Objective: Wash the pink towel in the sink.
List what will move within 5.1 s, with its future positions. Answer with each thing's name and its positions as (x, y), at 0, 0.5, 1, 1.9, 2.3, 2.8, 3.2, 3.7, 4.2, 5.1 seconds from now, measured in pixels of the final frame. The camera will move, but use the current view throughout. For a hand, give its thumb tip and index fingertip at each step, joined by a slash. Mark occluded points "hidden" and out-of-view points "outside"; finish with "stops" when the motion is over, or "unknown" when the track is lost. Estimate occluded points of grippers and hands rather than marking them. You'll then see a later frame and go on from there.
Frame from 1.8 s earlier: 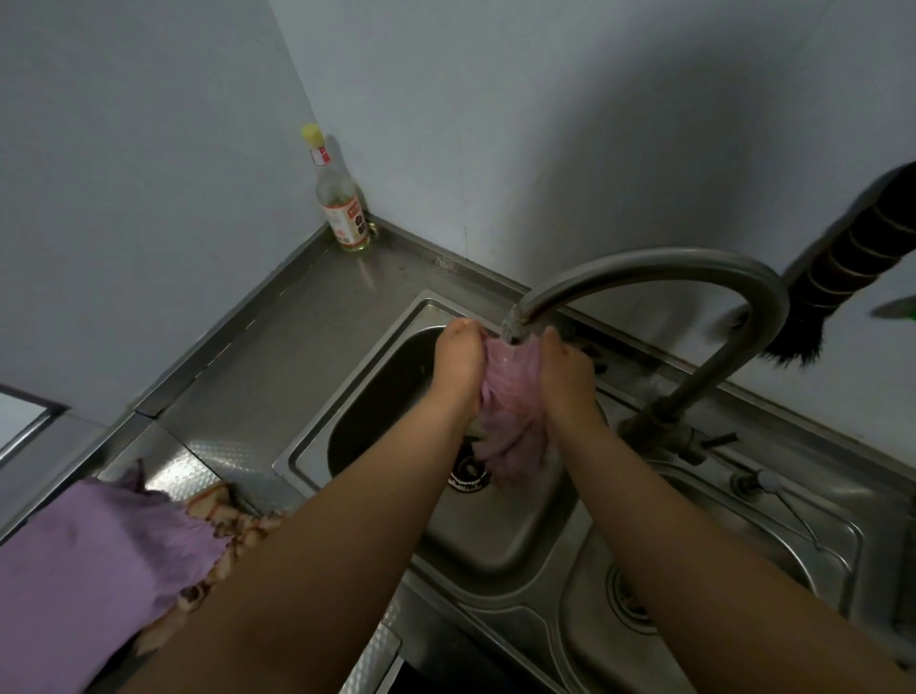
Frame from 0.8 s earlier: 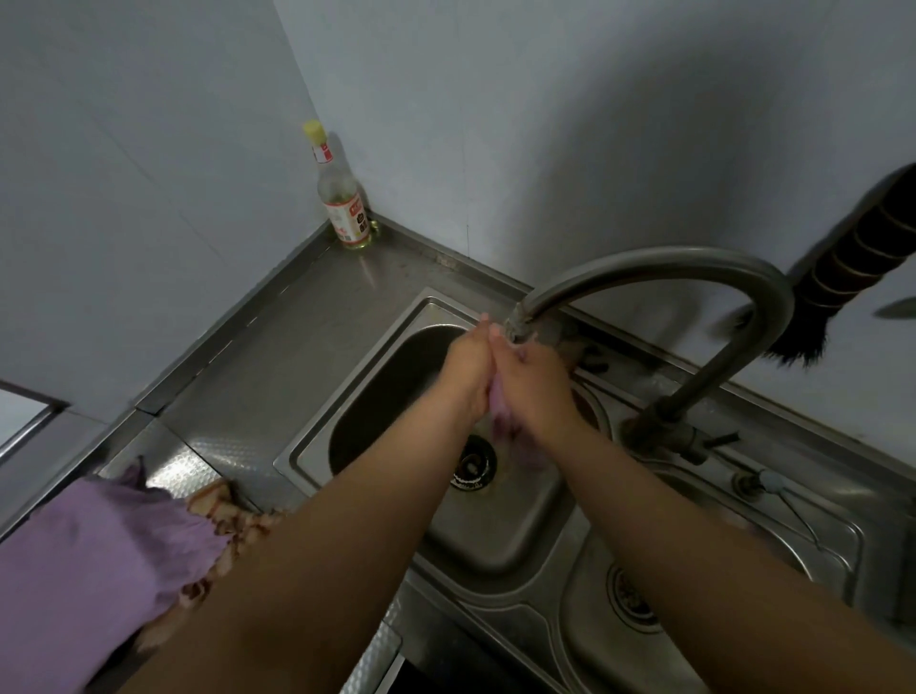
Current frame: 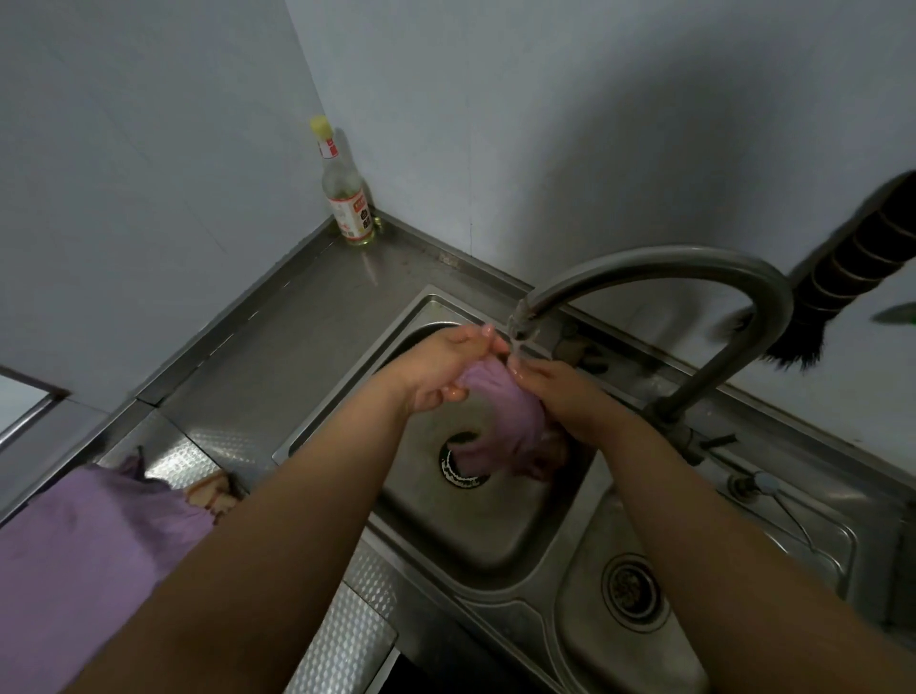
small wet pink towel: (510, 415) (519, 410) (518, 449) (525, 400) (502, 387) (514, 414) (530, 399) (517, 387) (512, 431) (498, 380)
left hand: (489, 319)/(501, 354) (462, 322)/(480, 357) (509, 348)/(527, 364) (490, 311)/(504, 346) (477, 315)/(501, 347) (511, 329)/(521, 340) (526, 369)/(516, 352) (485, 304)/(493, 342) (516, 347)/(530, 357) (484, 325)/(488, 345)
right hand: (500, 349)/(492, 387) (527, 352)/(524, 375) (514, 331)/(507, 360) (515, 372)/(515, 353) (516, 343)/(514, 372) (517, 333)/(514, 349) (529, 330)/(531, 341) (533, 373)/(529, 379) (524, 333)/(516, 358) (511, 385)/(512, 387)

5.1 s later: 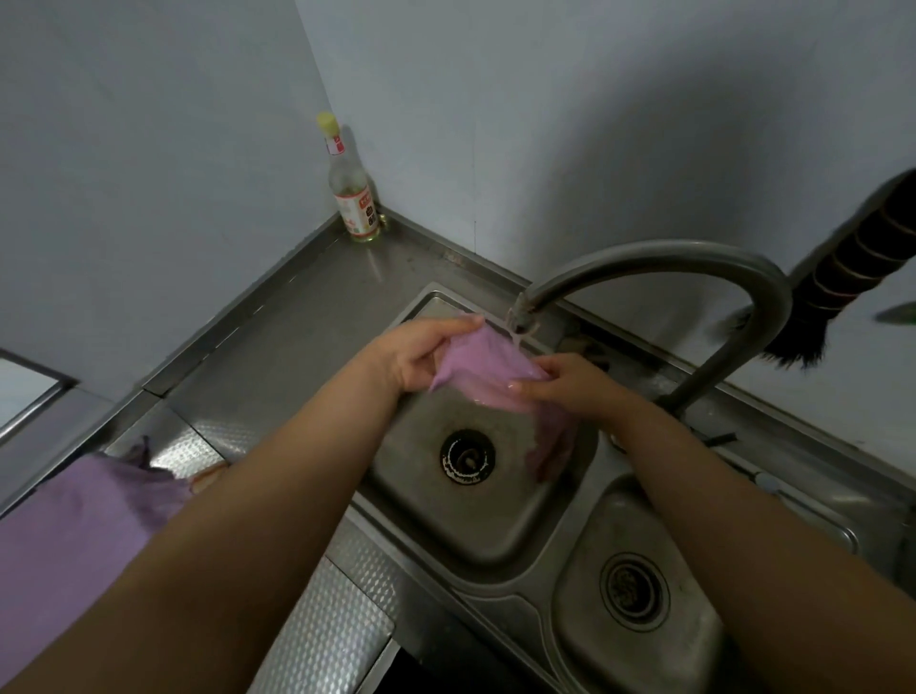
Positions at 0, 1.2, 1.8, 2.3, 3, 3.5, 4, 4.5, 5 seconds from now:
small wet pink towel: (498, 375) (510, 378) (501, 352) (500, 383) (511, 387) (484, 383) (476, 362) (487, 370) (513, 412)
left hand: (485, 320)/(489, 340) (501, 332)/(525, 359) (455, 308)/(469, 327) (470, 337)/(491, 349) (505, 326)/(526, 342) (483, 361)/(488, 371) (449, 344)/(456, 340) (441, 369)/(474, 339) (513, 344)/(515, 335)
right hand: (510, 379)/(512, 382) (519, 327)/(520, 351) (513, 390)/(512, 361) (504, 337)/(501, 365) (522, 333)/(516, 357) (512, 396)/(501, 390) (523, 361)/(528, 380) (542, 362)/(558, 365) (521, 324)/(514, 347)

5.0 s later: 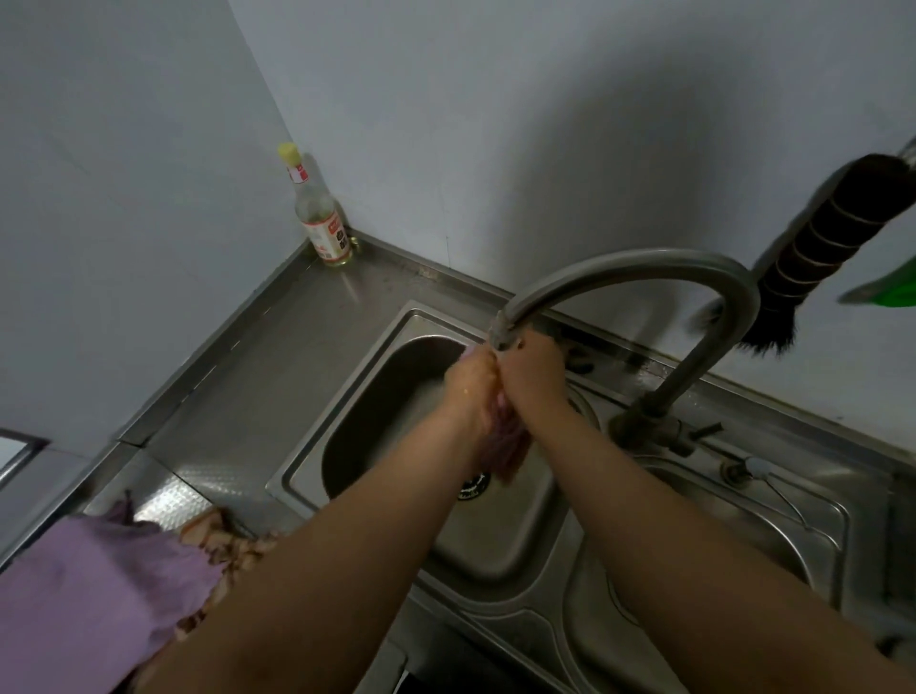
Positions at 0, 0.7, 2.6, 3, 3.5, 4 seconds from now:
small wet pink towel: (504, 426) (491, 432) (491, 437) (485, 413) (452, 382) (447, 394)
left hand: (496, 359)/(498, 349) (474, 361)/(492, 364) (483, 358)/(511, 390) (491, 380)/(501, 394) (405, 375)/(385, 353) (389, 363)/(397, 360)
right hand: (502, 338)/(498, 361) (486, 346)/(474, 367) (480, 343)/(467, 360) (484, 345)/(478, 353) (502, 395)/(493, 395) (513, 389)/(497, 389)

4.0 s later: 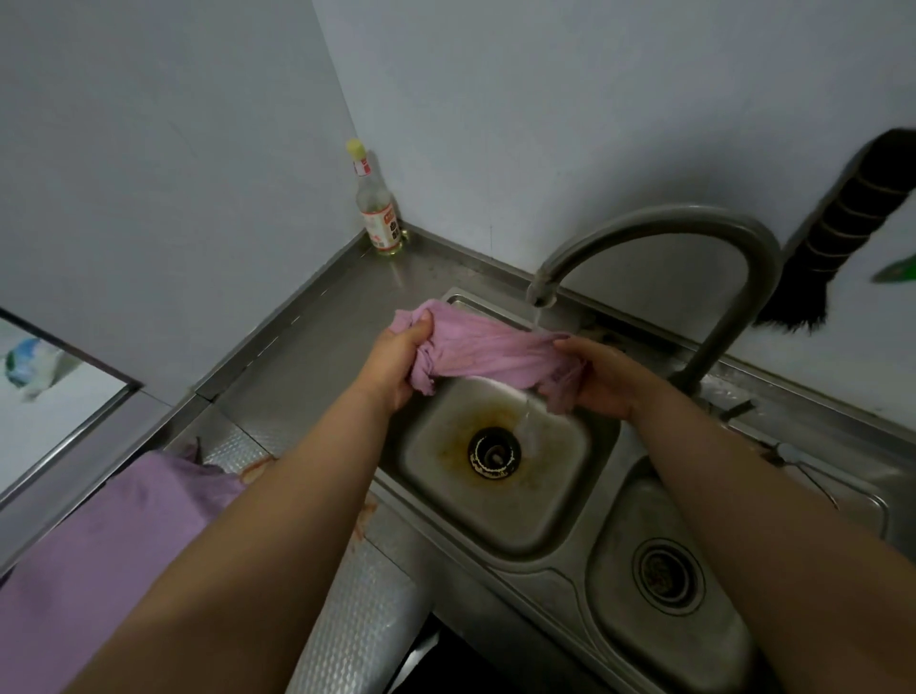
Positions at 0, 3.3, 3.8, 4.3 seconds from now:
small wet pink towel: (487, 351) (541, 367) (528, 382) (516, 395)
left hand: (437, 319)/(444, 318) (543, 342)/(549, 358) unknown

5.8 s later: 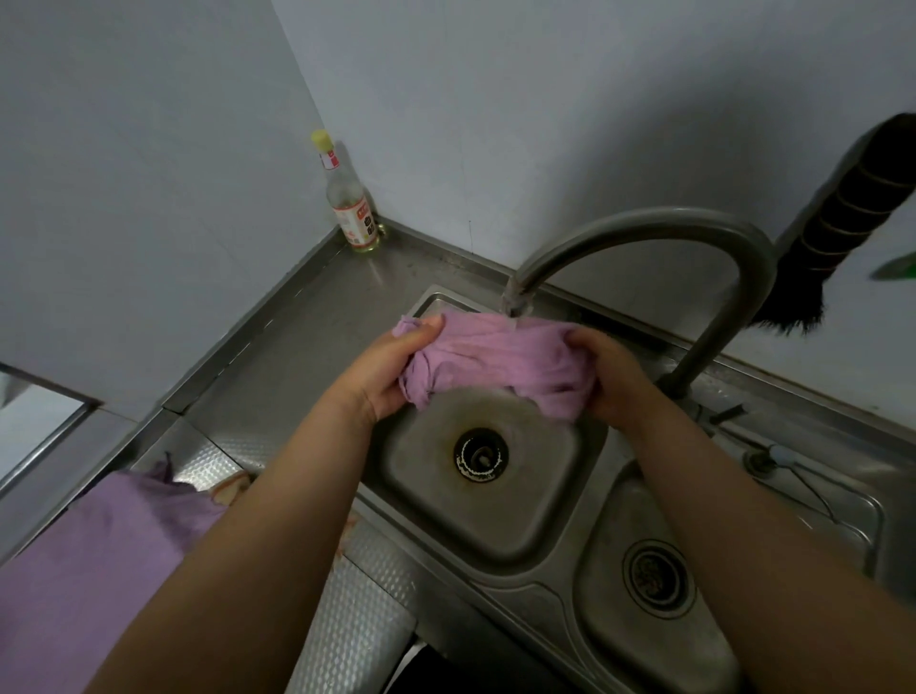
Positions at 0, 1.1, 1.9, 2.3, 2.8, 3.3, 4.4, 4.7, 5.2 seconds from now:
small wet pink towel: (495, 358) (517, 393) (492, 347) (500, 365) (481, 377) (470, 369) (501, 414) (514, 408) (499, 409)
left hand: (446, 324)/(460, 329) (509, 332)/(510, 337) (484, 320)/(500, 326) (495, 312)/(522, 331) (438, 328)/(453, 349) (400, 299)/(433, 321) (497, 335)/(512, 365) (499, 340)/(515, 361) (506, 362)/(515, 379)
right hand: (554, 334)/(532, 338) (517, 310)/(510, 336) (499, 319)/(487, 348) (499, 321)/(493, 350) (521, 390)/(515, 396) (529, 357)/(499, 362) (502, 317)/(496, 355) (510, 317)/(499, 342) (506, 318)/(499, 346)

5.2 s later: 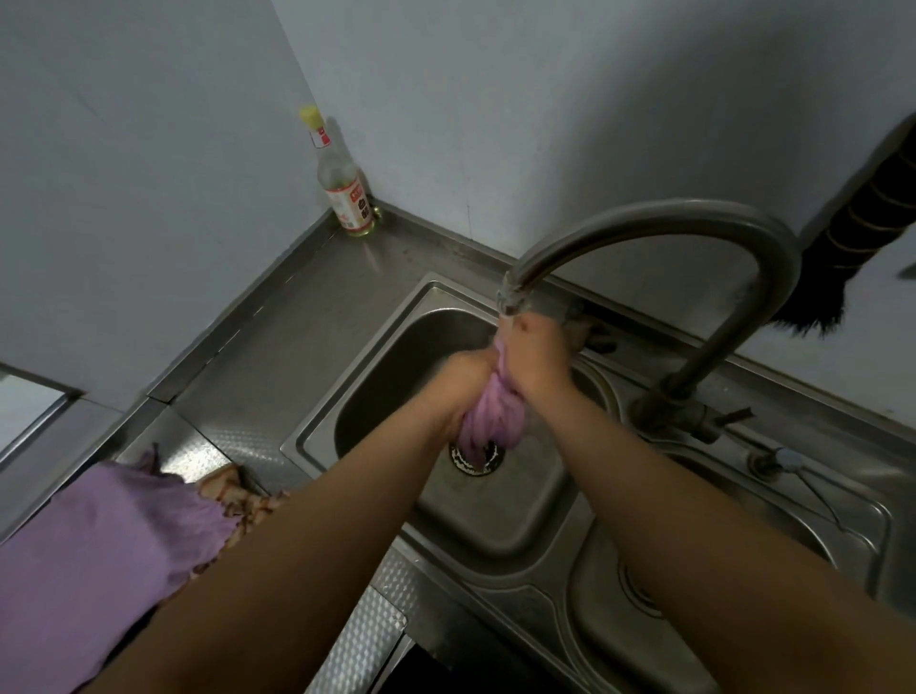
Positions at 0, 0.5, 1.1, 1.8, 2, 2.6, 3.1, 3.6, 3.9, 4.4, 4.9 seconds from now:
small wet pink towel: (494, 409) (509, 404) (548, 361) (497, 390) (499, 377) (501, 416) (489, 414) (501, 393) (493, 384) (507, 352) (503, 377)
left hand: (502, 360)/(511, 378) (509, 418)/(503, 369) (477, 420)/(478, 397) (493, 363)/(503, 365) (485, 351)/(490, 365) (498, 320)/(511, 336) (493, 326)/(508, 344) (497, 317)/(537, 339) (483, 267)/(487, 300) (461, 355)/(480, 358) (499, 323)/(521, 338)
right hand: (503, 313)/(495, 344) (507, 312)/(494, 326) (612, 298)/(626, 314) (527, 345)/(492, 366) (523, 328)/(501, 347) (512, 317)/(504, 345) (498, 317)/(495, 345) (531, 330)/(475, 351) (476, 434)/(483, 376) (524, 337)/(510, 333) (502, 317)/(488, 322)

